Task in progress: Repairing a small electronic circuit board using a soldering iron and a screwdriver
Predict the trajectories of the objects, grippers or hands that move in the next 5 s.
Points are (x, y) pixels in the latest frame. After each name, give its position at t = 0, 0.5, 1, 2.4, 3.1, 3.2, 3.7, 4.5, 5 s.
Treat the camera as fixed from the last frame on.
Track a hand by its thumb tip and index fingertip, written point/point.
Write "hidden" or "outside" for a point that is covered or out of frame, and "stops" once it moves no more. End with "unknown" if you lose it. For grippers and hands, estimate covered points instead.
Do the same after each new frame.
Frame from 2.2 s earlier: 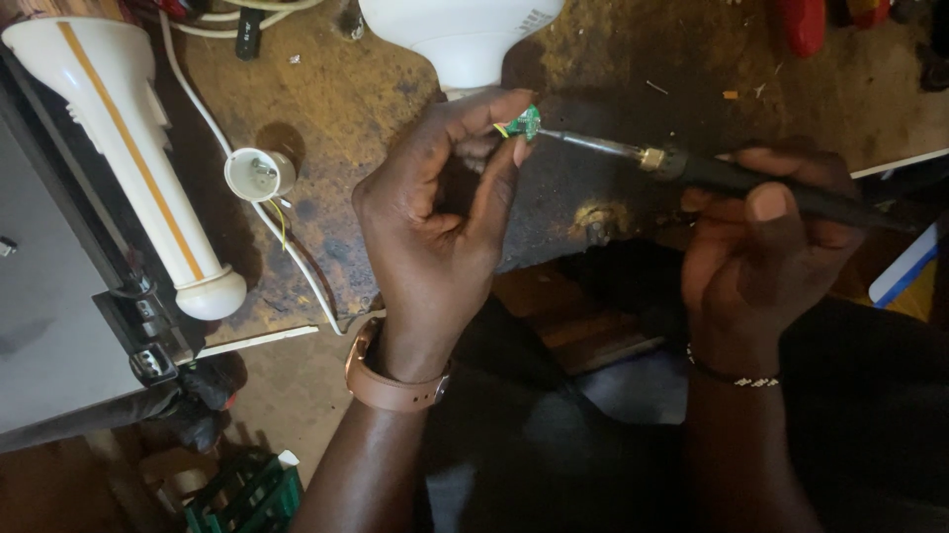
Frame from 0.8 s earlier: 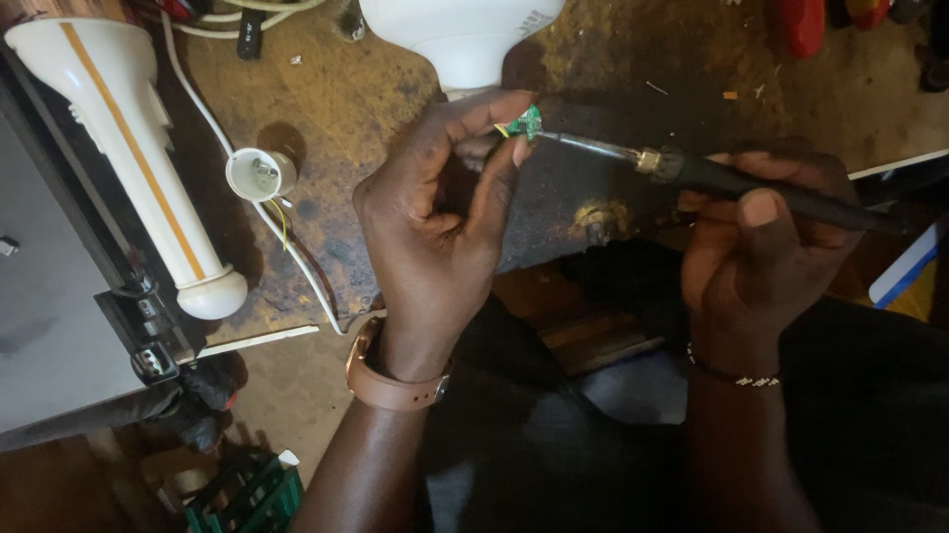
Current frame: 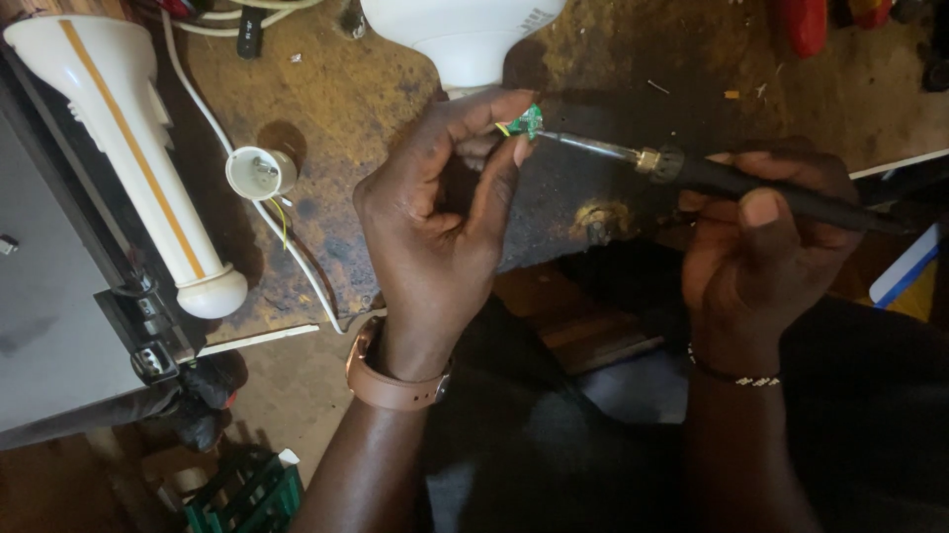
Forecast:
right hand: (753, 197)/(764, 175) (768, 192)/(768, 174) (765, 185)/(763, 171) (768, 188)/(768, 174) (769, 188)/(777, 174) (770, 190)/(767, 173) (765, 188)/(771, 171) (764, 187)/(766, 172) (771, 179)/(765, 169)

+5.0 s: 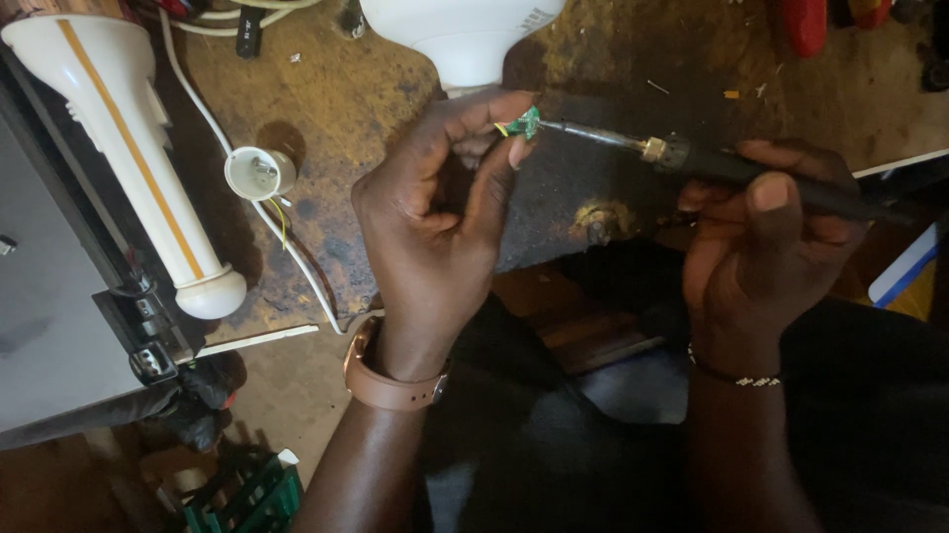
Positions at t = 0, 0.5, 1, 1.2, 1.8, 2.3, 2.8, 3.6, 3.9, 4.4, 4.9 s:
black soldering iron: (715, 166) (716, 170) (712, 168) (712, 169) (713, 172) (714, 173) (723, 174) (746, 171) (792, 145) (767, 139) outside
small green circuit board with wires: (525, 123) (526, 125) (523, 128) (524, 126) (525, 127) (525, 127) (523, 123) (497, 138) stops
left hand: (524, 139)/(521, 99) (526, 140)/(525, 107) (523, 140)/(521, 107) (523, 140)/(522, 105) (520, 140)/(519, 105) (520, 140)/(520, 104) (517, 137)/(516, 101) (518, 143)/(464, 93) (403, 268)/(380, 222) unknown
right hand: (770, 180)/(764, 169) (759, 186)/(767, 175) (766, 180)/(763, 170) (754, 185)/(766, 174) (754, 188)/(761, 174) (757, 191)/(766, 173) (772, 188)/(775, 173) (821, 196)/(798, 161) (850, 169)/(830, 137) (812, 167)/(792, 137) outside

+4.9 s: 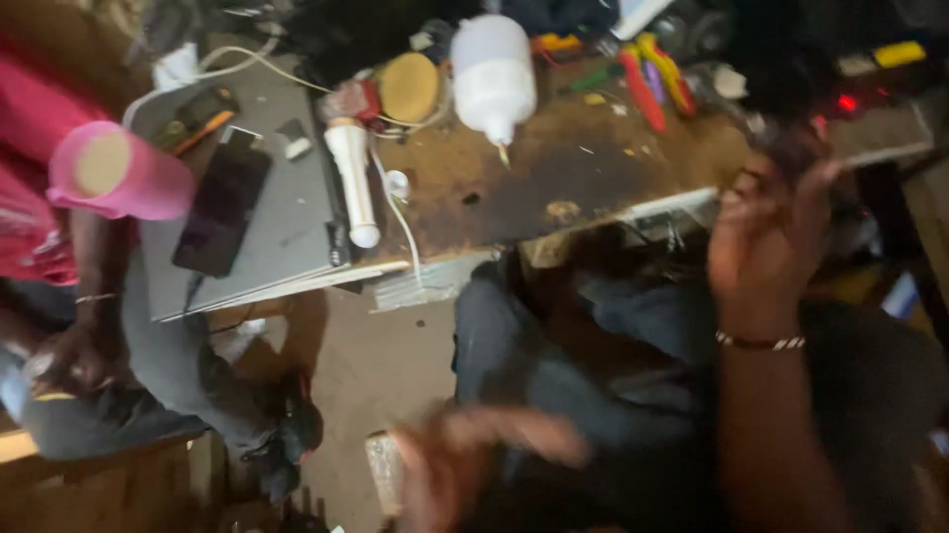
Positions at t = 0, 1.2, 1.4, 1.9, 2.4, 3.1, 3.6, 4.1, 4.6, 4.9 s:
black soldering iron: (786, 151) (656, 137) (628, 167) (624, 186) (629, 175) (625, 175) (609, 180) (601, 183) stops
right hand: (827, 170)/(810, 134) (683, 121)/(686, 129) (648, 148)/(639, 157) (648, 164)/(656, 170) (658, 155)/(654, 166) (651, 153)/(638, 166) (630, 163)/(615, 174) (618, 169)/(612, 179) stops

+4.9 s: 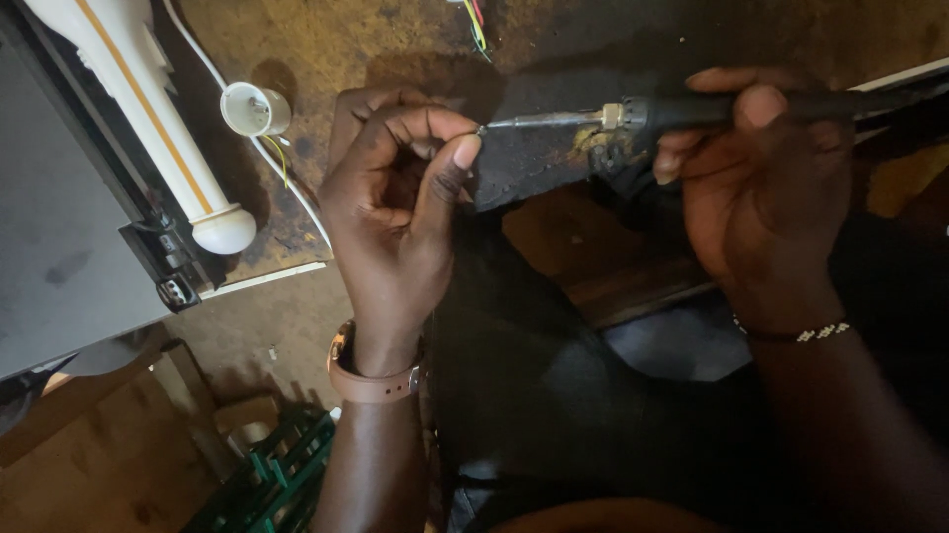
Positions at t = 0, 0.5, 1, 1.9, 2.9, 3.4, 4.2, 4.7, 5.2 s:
black soldering iron: (694, 111) (692, 115) (719, 93) (711, 109) (711, 107) (700, 114) stops
tiny silver metal component: (480, 130) (484, 132) (486, 130) (517, 150) stops
left hand: (472, 135)/(464, 129) (474, 137)/(466, 131) (478, 134)/(472, 138) (496, 147)/(507, 148) (508, 194)/(506, 173) (512, 198)/(507, 167) stops
right hand: (750, 94)/(705, 98) (750, 101)/(709, 98) (788, 83)/(752, 70) (764, 75)/(758, 96) (772, 79)/(762, 90) (753, 82)/(750, 95) (735, 99)/(721, 108) (726, 104)/(736, 102) (727, 96)/(728, 102)

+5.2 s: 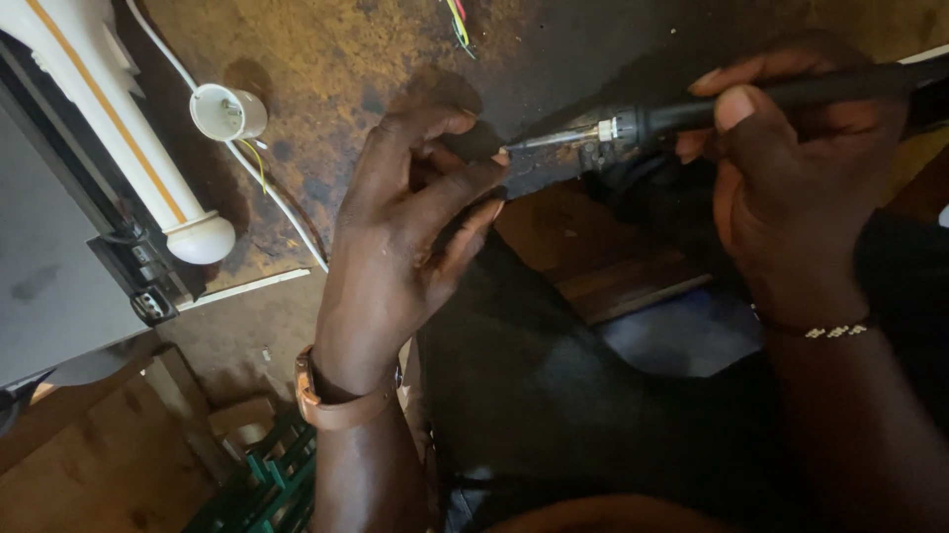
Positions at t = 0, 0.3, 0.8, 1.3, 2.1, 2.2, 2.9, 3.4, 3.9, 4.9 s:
left hand: (498, 194)/(501, 167) (499, 197)/(499, 171) (499, 196)/(499, 173) (500, 199)/(501, 170) (496, 198)/(487, 179) (497, 197)/(484, 183) (370, 154)/(361, 181) outside (533, 76)/(525, 42) (440, 179)/(420, 161)

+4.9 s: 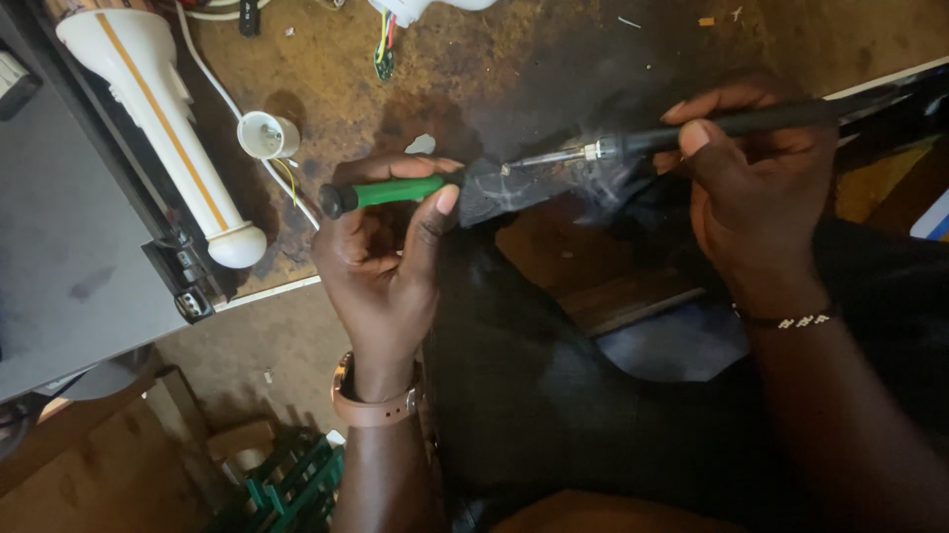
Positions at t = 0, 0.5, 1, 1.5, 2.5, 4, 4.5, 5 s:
black soldering iron: (670, 138) (670, 138) (671, 140) (685, 131) (687, 118) (819, 61) (739, 86) (679, 122)
green and black screwdriver: (406, 190) (405, 194) (406, 194) (405, 195) (416, 191) (484, 177) (288, 202) (389, 188)
left hand: (446, 187)/(429, 172) (448, 193)/(425, 179) (447, 190)/(426, 178) (449, 192)/(427, 179) (451, 190)/(432, 178) (509, 175)/(484, 181) (257, 204)/(335, 140) (445, 186)/(428, 159)
right hand: (682, 126)/(685, 119) (688, 126)/(682, 124) (685, 128)/(683, 122) (709, 117)/(714, 109) (719, 106)/(717, 102) (894, 55)/(874, 62) (798, 82)/(795, 76) (708, 109)/(702, 109)

